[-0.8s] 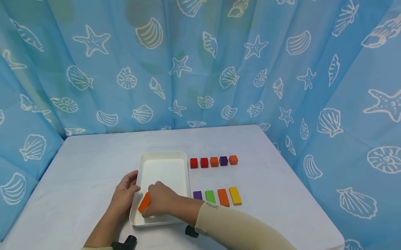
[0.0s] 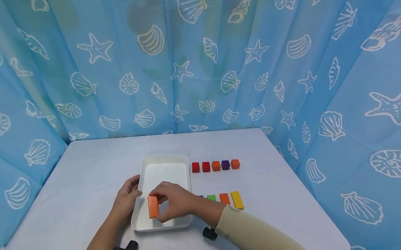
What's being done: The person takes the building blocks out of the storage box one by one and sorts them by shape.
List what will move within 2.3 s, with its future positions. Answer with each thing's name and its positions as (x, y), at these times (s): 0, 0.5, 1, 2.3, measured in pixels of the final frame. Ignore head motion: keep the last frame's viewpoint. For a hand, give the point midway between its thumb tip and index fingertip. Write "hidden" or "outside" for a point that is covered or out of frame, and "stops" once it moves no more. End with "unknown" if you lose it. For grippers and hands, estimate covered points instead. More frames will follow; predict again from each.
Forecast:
orange rectangular block: (153, 206) (185, 195) (227, 192) (248, 198)
right hand: (157, 204) (187, 193) (227, 190) (247, 198)

